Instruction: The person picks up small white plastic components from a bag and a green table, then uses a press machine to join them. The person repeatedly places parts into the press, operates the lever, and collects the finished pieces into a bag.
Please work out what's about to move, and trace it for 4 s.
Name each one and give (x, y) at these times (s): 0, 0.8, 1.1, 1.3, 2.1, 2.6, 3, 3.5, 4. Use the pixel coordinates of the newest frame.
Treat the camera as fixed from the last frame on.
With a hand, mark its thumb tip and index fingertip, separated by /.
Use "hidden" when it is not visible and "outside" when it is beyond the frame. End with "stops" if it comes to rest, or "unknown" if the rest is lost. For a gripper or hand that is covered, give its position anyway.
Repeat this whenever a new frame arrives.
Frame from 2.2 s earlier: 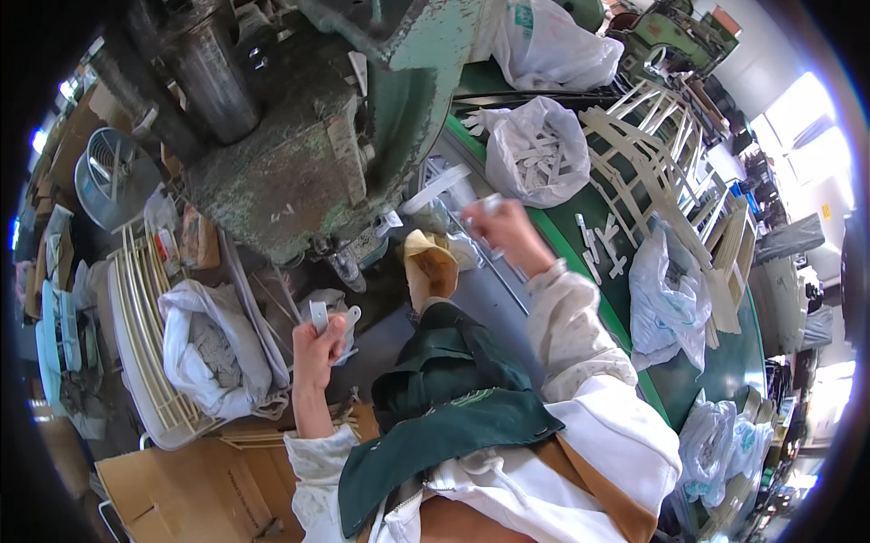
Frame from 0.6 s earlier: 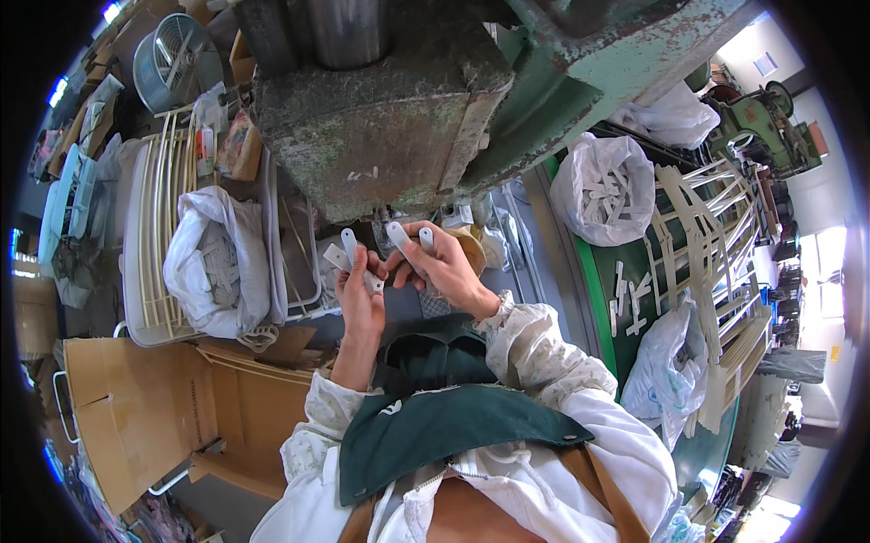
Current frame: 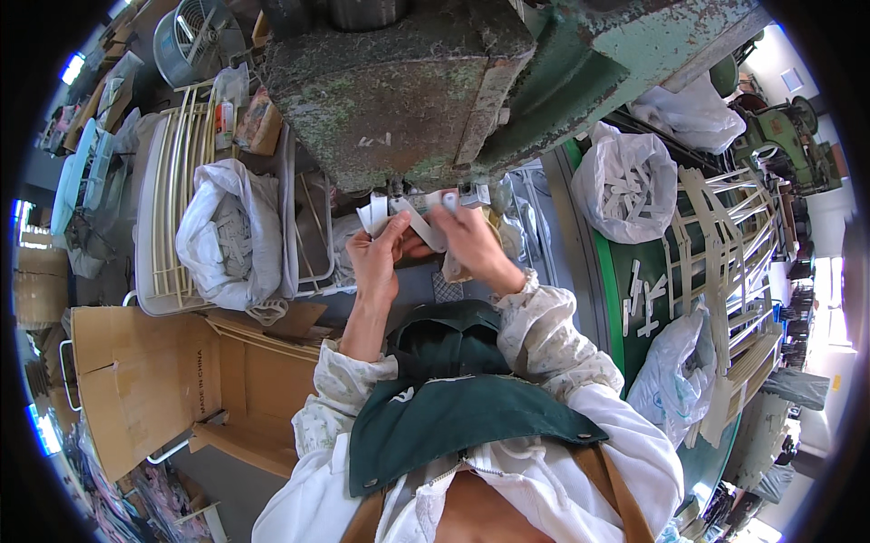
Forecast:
bunch of white plastic channel pieces: (374, 216) (366, 236) (367, 236) (373, 233) (329, 251) (371, 215) (349, 231) (356, 225) (379, 231)
bunch of flat white plastic strips: (446, 202) (475, 195) (477, 197) (476, 196) (456, 240) (435, 236) (447, 228) (492, 222) (442, 212)
flat white plastic strip: (419, 225) (404, 229) (404, 229) (404, 229) (404, 229) (407, 226) (414, 221) (460, 210) hidden
white plastic channel piece: hidden hidden hidden hidden (396, 234) (392, 217) (391, 212) (421, 204) hidden
left hand: (400, 215)/(401, 225) (367, 242)/(382, 232) (361, 236)/(372, 234) (367, 233)/(376, 229) (362, 253)/(360, 234) (393, 213)/(401, 221) (379, 226)/(383, 235) (380, 227)/(389, 228) (402, 227)/(411, 230)
right hand: (433, 209)/(424, 218) (424, 172)/(424, 165) (430, 194)/(431, 186) (413, 205)/(413, 202) (426, 243)/(421, 252) (409, 238)/(412, 250) (423, 239)/(426, 250) (468, 225)/(464, 236) (426, 216)/(422, 211)

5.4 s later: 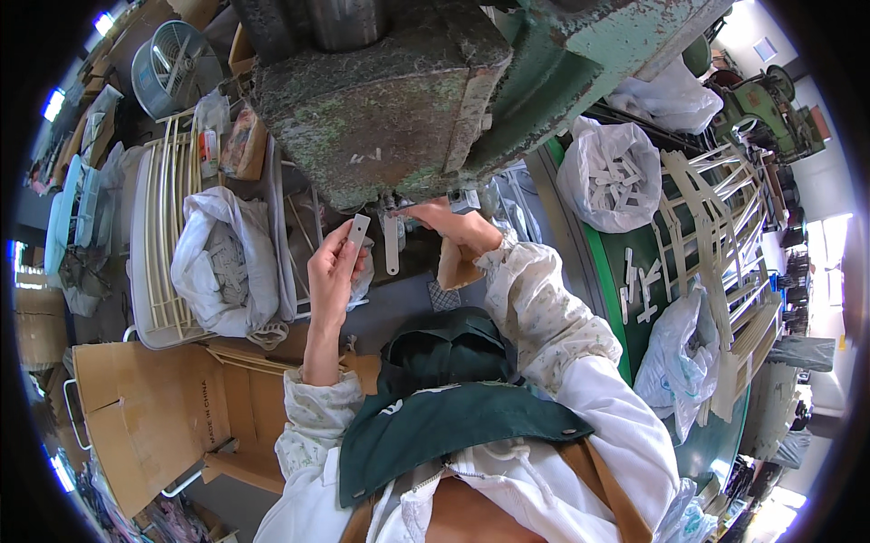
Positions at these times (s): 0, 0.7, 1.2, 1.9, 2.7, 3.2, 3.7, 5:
bunch of white plastic channel pieces: (357, 232) (387, 221) (378, 229) hidden hidden hidden hidden hidden
bunch of flat white plastic strips: (462, 201) (427, 238) (435, 239) (493, 209) hidden hidden hidden hidden
left hand: (354, 240)/(357, 222) (384, 220)/(386, 214) (367, 235)/(368, 244) (421, 248)/(435, 252) (396, 226)/(404, 240) (249, 269)/(228, 286) (248, 263)/(245, 275) (432, 300)/(447, 319)
right hand: (401, 217)/(398, 208) (403, 252)/(408, 263) (413, 247)/(413, 260) (490, 229)/(478, 197) (421, 179)/(424, 175) (434, 178)/(436, 173) (445, 191)/(444, 185) (449, 284)/(430, 288)

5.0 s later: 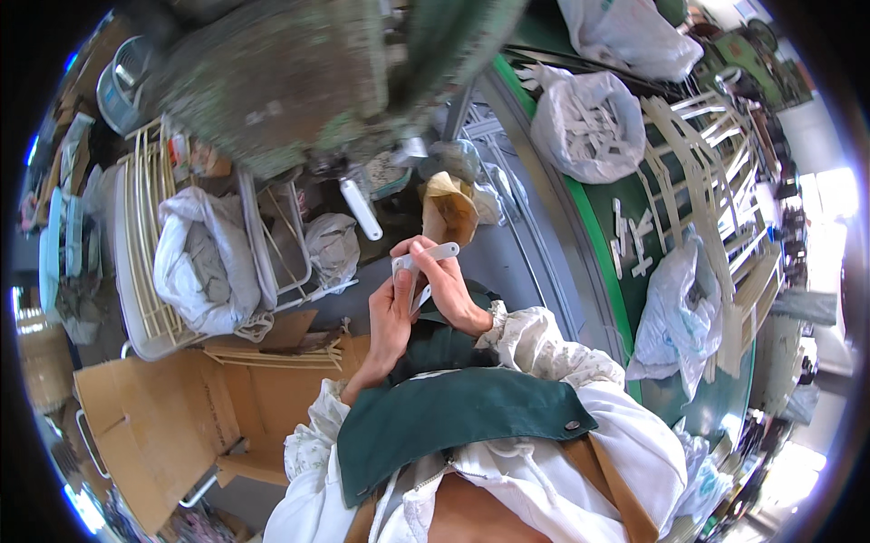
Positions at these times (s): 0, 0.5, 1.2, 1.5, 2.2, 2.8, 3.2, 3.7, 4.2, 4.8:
bunch of white plastic channel pieces: (618, 217) (618, 217) (618, 217) (614, 223) (606, 208) (603, 217) (582, 248) (475, 286) (316, 204) (314, 224)
bunch of flat white plastic strips: (427, 257) (565, 227) (643, 303) (615, 256) (617, 228) (636, 227) (611, 233) (514, 203) (385, 195) (397, 200)
left hand: (401, 268)/(421, 287) (554, 208)/(557, 218) (600, 229)/(606, 212) (599, 219)/(616, 214) (602, 207)/(602, 203) (602, 204)/(603, 201) (581, 226)/(584, 237) (472, 262)/(487, 266) (337, 204)/(347, 217) (332, 216)/(336, 227)
right hand: (415, 248)/(397, 256) (589, 228)/(555, 215) (643, 286)/(637, 293) (611, 259)/(620, 260) (609, 237)/(615, 240) (631, 228)/(628, 230) (601, 236)/(591, 238) (490, 233)/(484, 231) (366, 213)/(369, 226) (376, 214)/(377, 227)

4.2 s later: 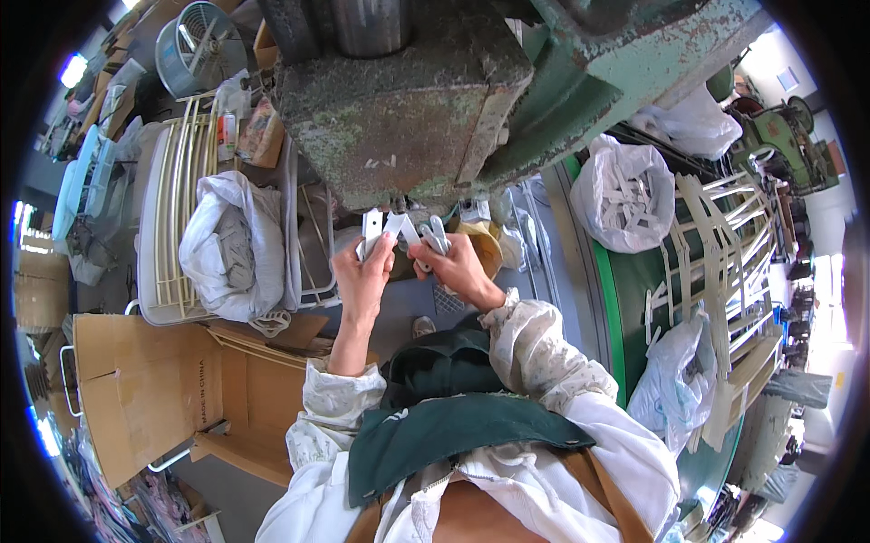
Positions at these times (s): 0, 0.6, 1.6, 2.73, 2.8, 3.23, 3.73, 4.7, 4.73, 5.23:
bunch of white plastic channel pieces: (371, 231) (364, 248) (384, 250) (374, 235) (377, 234) (372, 247) (382, 241) (378, 239) (376, 238) (385, 237)
bunch of flat white plastic strips: (434, 235) (443, 242) (437, 231) (445, 222) (477, 212) (479, 213) (480, 213) (479, 208) (478, 207) (439, 222)
left hand: (388, 234)/(394, 247) (380, 243)/(382, 254) (405, 246)/(409, 248) (398, 229)/(400, 233) (402, 229)/(403, 232) (392, 238)/(395, 247) (389, 245)/(393, 247) (381, 243)/(389, 241) (379, 244)/(388, 241) (391, 231)/(399, 238)
right hand: (413, 248)/(413, 260) (422, 251)/(420, 263) (427, 241)/(429, 245) (445, 224)/(439, 230) (456, 211)/(452, 220) (428, 205)/(430, 192) (432, 200)/(431, 203) (410, 214)/(416, 220) (409, 214)/(416, 219) (412, 235)/(419, 238)

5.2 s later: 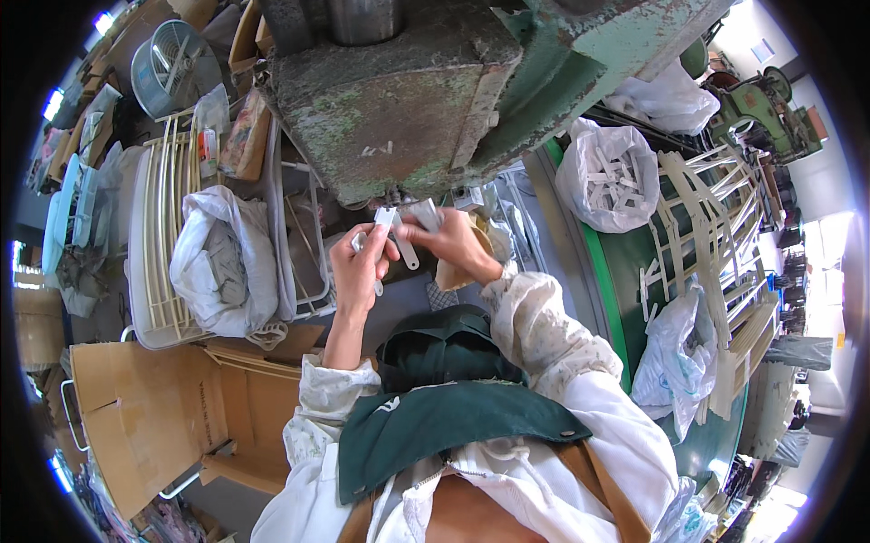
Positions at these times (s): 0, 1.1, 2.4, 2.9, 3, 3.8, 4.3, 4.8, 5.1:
bunch of white plastic channel pieces: (375, 235) (358, 265) (388, 257) (395, 286) (392, 291) (377, 284) (385, 226) (378, 229) (565, 155)
bunch of flat white plastic strips: (427, 216) (435, 233) (433, 213) (459, 197) (462, 198) (463, 199) (428, 233) (435, 230) (574, 233)
flat white plastic strip: hidden hidden (402, 214) (400, 240) (400, 240) (400, 240) (403, 236) (406, 230) (587, 173)
left hand: (380, 229)/(389, 235) (374, 241)/(381, 251) (402, 226)/(410, 234) (385, 256)/(396, 247) (381, 276)/(399, 258) (382, 290)/(390, 281) (381, 234)/(384, 230) (374, 235)/(379, 244) (392, 256)/(409, 254)
right hand: (401, 231)/(408, 234) (417, 247)/(416, 254) (417, 217)/(419, 224) (424, 189)/(421, 183) (419, 192)/(417, 185) (397, 217)/(400, 206) (409, 248)/(409, 259) (415, 243)/(415, 255) (580, 192)/(569, 196)

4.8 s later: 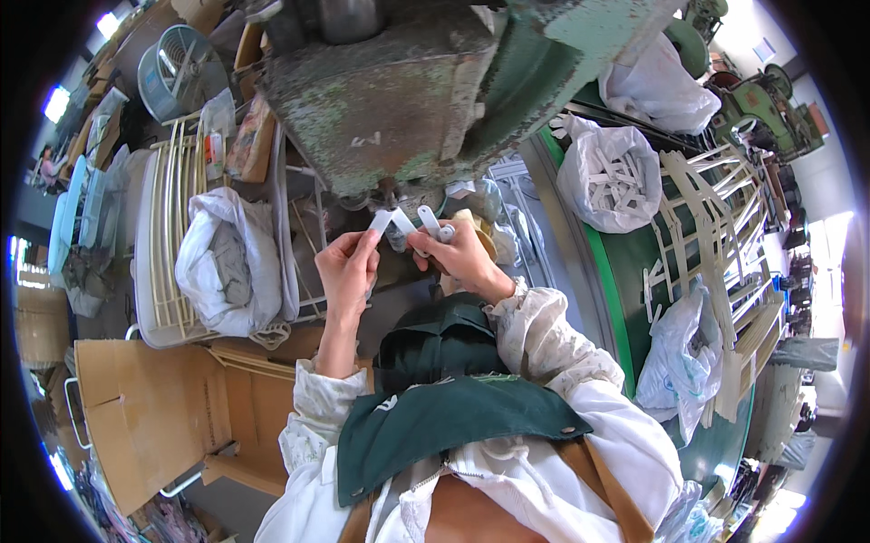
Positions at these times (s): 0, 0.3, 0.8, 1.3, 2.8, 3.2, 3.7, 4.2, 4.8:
bunch of white plastic channel pieces: (378, 225) (564, 150) hidden hidden hidden hidden hidden hidden hidden
bunch of flat white plastic strips: (434, 225) (575, 229) (426, 226) hidden hidden hidden hidden hidden hidden
flat white plastic strip: (405, 225) (586, 168) hidden hidden hidden hidden hidden hidden hidden
flat white plastic strip: hidden hidden (403, 221) (408, 232) hidden hidden (421, 201) stops
small white plastic pieces: hidden hidden hidden hidden hidden (658, 272) (658, 272) (655, 277) (652, 255)
left hand: (374, 231)/(379, 240) (392, 251)/(409, 250) (408, 224)/(419, 230) (393, 211)/(400, 224) (386, 236)/(389, 245) (372, 228)/(375, 239) (609, 274)/(610, 269) (640, 283)/(646, 268) (637, 267)/(639, 258)
right hand: (414, 239)/(415, 251) (579, 187)/(569, 191) (421, 221)/(419, 244) (430, 222)/(428, 225) (394, 211)/(395, 191) (375, 205)/(387, 194) (634, 303)/(651, 308) (624, 300)/(646, 298) (630, 308)/(635, 306)

